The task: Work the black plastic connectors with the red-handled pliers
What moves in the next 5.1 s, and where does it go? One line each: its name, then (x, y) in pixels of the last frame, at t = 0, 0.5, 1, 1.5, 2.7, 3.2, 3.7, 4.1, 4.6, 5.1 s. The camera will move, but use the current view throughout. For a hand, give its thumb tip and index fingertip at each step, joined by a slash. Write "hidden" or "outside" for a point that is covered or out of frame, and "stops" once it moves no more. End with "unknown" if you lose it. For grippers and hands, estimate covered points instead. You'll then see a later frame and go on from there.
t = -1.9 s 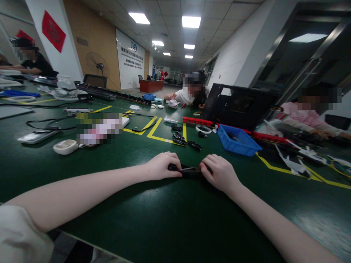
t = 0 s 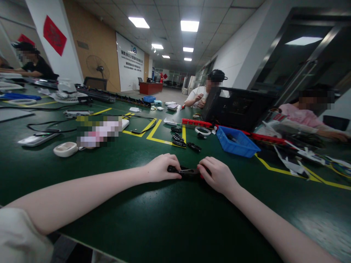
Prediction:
red-handled pliers: (196, 171) (200, 169) (198, 170) (198, 171) (197, 170) (198, 170) (198, 170) (200, 167) stops
black plastic connector: (176, 170) (176, 171) (176, 170) (176, 170) (176, 170) (176, 170) (176, 170) (177, 173) (181, 169) (184, 171)
right hand: (199, 165)/(200, 170) (204, 162)/(205, 168) (203, 163)/(202, 168) (202, 164)/(202, 169) (195, 169)/(202, 172) (197, 169)/(203, 172) (199, 166)/(204, 170) (203, 162)/(206, 167) (210, 156)/(210, 160) (205, 161)/(206, 166)

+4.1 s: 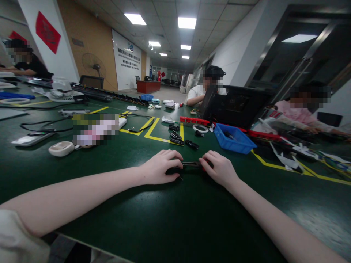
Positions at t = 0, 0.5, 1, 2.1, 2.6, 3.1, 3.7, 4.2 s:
black plastic connector: (174, 170) (179, 166) (182, 168) hidden hidden hidden (174, 163) (173, 164)
left hand: (177, 175)/(182, 170) (179, 177)/(178, 177) (179, 172)/(180, 175) (179, 161)/(179, 163) (178, 159)/(179, 163) (179, 160)/(179, 163) (177, 169)/(177, 165) (176, 170)/(179, 165)
right hand: (201, 159)/(203, 164) (207, 152)/(207, 157) (202, 158)/(204, 163) (197, 167)/(201, 161) (198, 167)/(201, 161) (197, 167)/(200, 163) stops

